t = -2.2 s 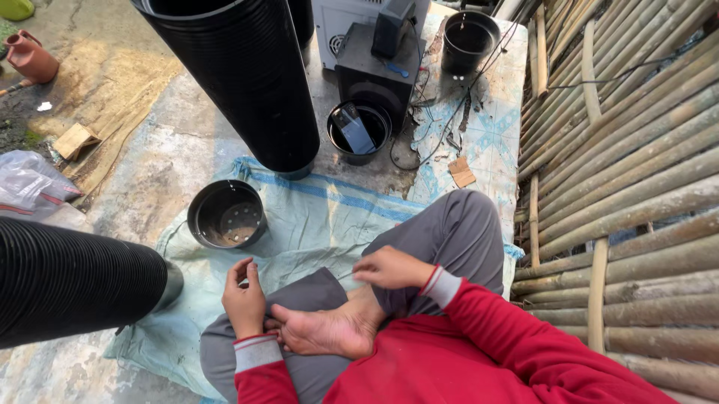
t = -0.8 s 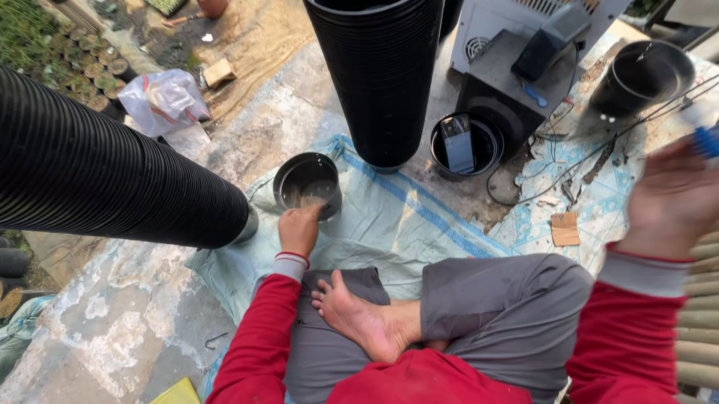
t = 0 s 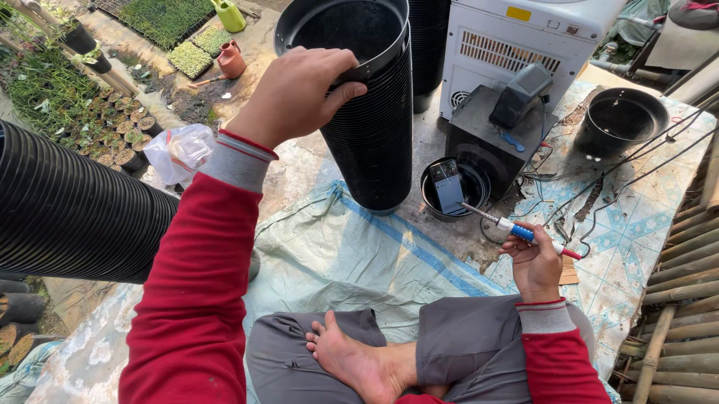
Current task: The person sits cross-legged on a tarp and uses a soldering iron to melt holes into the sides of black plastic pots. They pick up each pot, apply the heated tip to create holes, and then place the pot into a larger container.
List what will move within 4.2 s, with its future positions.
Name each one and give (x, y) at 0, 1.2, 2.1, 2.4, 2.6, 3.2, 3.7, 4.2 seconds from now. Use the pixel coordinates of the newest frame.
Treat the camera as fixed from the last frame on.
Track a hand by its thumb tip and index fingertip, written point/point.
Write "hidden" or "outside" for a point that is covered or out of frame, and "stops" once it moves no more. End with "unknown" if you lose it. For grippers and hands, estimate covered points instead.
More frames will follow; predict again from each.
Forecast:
white and blue soldering iron: (517, 230) (509, 242) (498, 264) (495, 287) (490, 287) (471, 292) (464, 303) (431, 299)
black plastic pot: (343, 34) (325, 57) (394, 279) (394, 290) (395, 289) (398, 295) (394, 303) (392, 300)
left hand: (367, 95)/(350, 76) (275, 49)/(255, 29) (392, 304)/(377, 277) (395, 296)/(388, 264) (399, 288)/(384, 262) (383, 259)/(383, 272) stops
right hand: (540, 218)/(515, 213) (529, 227)/(505, 220) (522, 278)/(503, 252) (511, 289)/(496, 275) (507, 289)/(490, 275) (482, 289)/(471, 283) (455, 289)/(453, 293) (419, 285)/(421, 290)

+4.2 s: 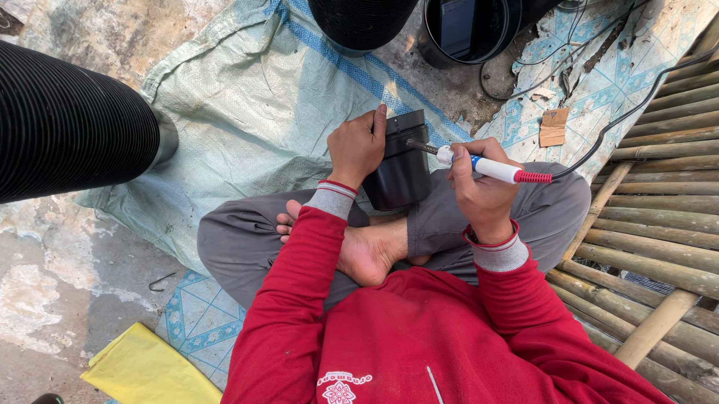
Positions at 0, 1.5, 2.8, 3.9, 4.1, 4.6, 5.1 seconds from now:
white and blue soldering iron: (474, 164) (451, 156) (511, 123) (467, 172) (466, 173) (456, 164) (454, 160)
black plastic pot: (397, 162) (398, 165) (418, 183) (393, 168) stops
left hand: (385, 106)/(380, 130) (390, 109)/(386, 126) (391, 145)/(388, 157) (376, 114)/(372, 136) (377, 114)/(371, 138) (383, 117)/(376, 140) (383, 118)/(377, 140)
right hand: (459, 147)/(458, 152) (425, 152)/(433, 149) (529, 123)/(510, 111) (449, 157)/(457, 160) (447, 157)/(455, 159) (435, 154)/(445, 156) (432, 153)/(443, 154)

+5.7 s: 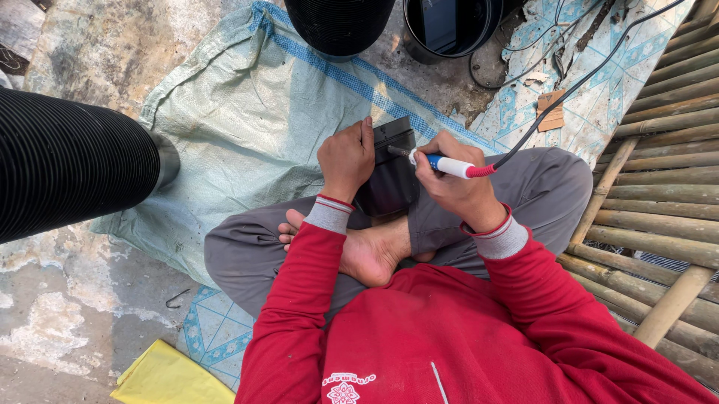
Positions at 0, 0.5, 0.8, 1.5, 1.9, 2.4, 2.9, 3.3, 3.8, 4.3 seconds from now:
white and blue soldering iron: (439, 163) (547, 160) (600, 163) (506, 138) (511, 132) (462, 172) (460, 169) (453, 169) (440, 166) (437, 165)
black plastic pot: (390, 171) (387, 169) (361, 204) (402, 213) (413, 194) (393, 172) (393, 171) (394, 173) stops
left hand: (369, 120)/(367, 140) (354, 119)/(358, 140) (318, 155)/(341, 165) (304, 154)/(336, 129) (384, 149)/(372, 170) (369, 120)/(364, 141) (370, 120)/(365, 141) (371, 120)/(365, 143) stops
right hand: (416, 155)/(426, 154) (525, 139)/(525, 149) (623, 151)/(603, 159) (516, 132)/(499, 127) (498, 117)/(492, 116) (447, 161)/(449, 158) (446, 161)/(447, 158) (435, 160)/(439, 157) (419, 159)/(426, 157) (421, 159)/(427, 157)

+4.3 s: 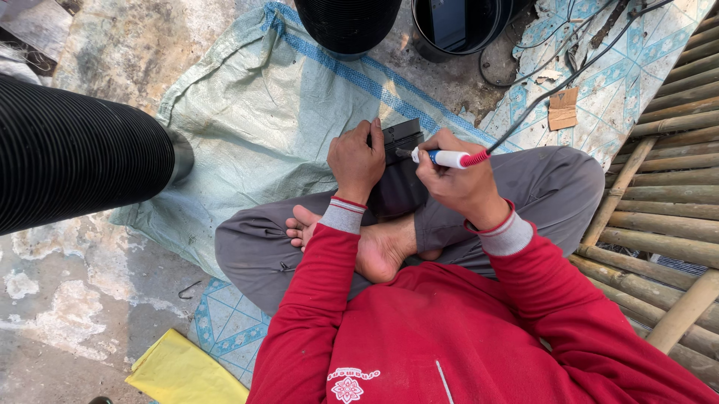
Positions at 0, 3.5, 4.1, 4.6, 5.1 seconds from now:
white and blue soldering iron: (440, 157) (540, 108) (569, 141) (501, 147) (514, 111)
black plastic pot: (397, 172) (204, 80) stops
black plastic pot: hidden hidden (465, 163) (441, 214) (427, 176)
left hand: (377, 120)/(372, 140) outside (418, 206)/(394, 166) (424, 251)/(420, 207) (398, 143)/(388, 163)
right hand: (424, 152)/(431, 150) (552, 88)/(538, 93) (603, 151)/(579, 121) (504, 143)/(492, 129) (519, 99)/(503, 94)

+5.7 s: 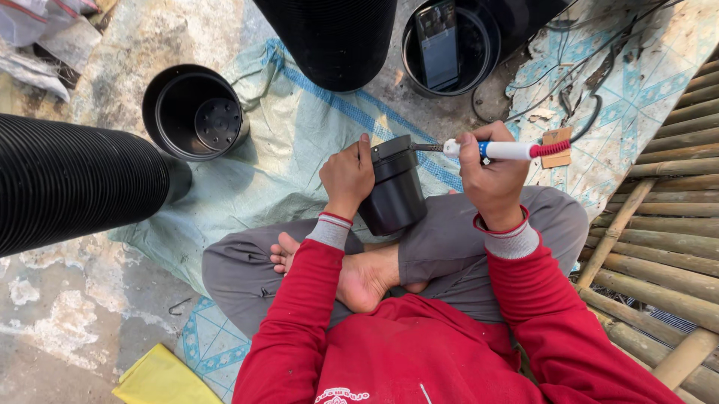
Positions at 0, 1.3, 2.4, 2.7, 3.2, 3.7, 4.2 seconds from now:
white and blue soldering iron: (483, 149) (455, 171) (439, 173) (521, 151) (481, 131) (498, 144) (458, 183)
black plastic pot: (391, 186) (396, 185) (397, 188) (399, 192) (412, 213) (401, 198) (392, 191)
left hand: (366, 135)/(368, 156) (381, 133)/(380, 162) (383, 133)/(381, 161) (362, 138)/(366, 164) (343, 174)/(368, 158) (376, 157)/(373, 175) (371, 145)/(367, 165)
right hand: (465, 134)/(466, 144) (434, 157)/(440, 165) (415, 163)/(426, 168) (504, 134)/(496, 132) (490, 122)/(474, 124) (486, 133)/(482, 133) (441, 166)/(445, 173)

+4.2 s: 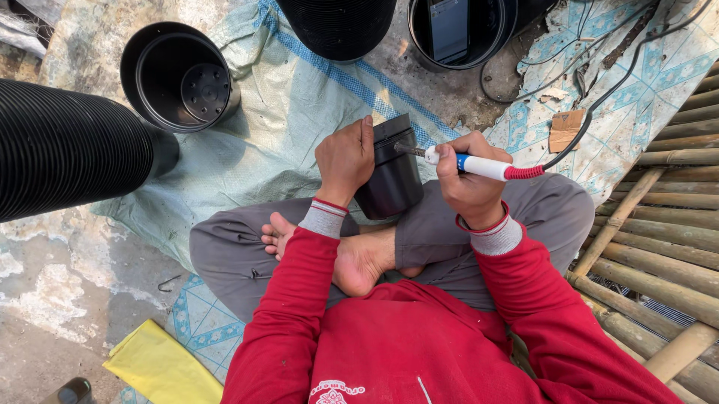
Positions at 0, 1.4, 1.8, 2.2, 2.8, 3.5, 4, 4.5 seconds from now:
white and blue soldering iron: (462, 163) (440, 162) (436, 163) (498, 153) (481, 117) (485, 151) (455, 169) (447, 171)
black plastic pot: (390, 169) (386, 171) (385, 172) (383, 171) (406, 198) (384, 172) stops
left hand: (370, 118)/(365, 140) (366, 122)/(363, 145) (366, 123)/(364, 144) (355, 122)/(353, 148) (337, 147)/(363, 131) (358, 123)/(354, 145) stops
right hand: (445, 144)/(448, 152) (415, 149)/(424, 153) (409, 150)/(420, 154) (478, 129)/(474, 137) (487, 107)/(474, 110) (467, 134)/(469, 138) (435, 153)/(441, 158) (425, 155)/(432, 160)

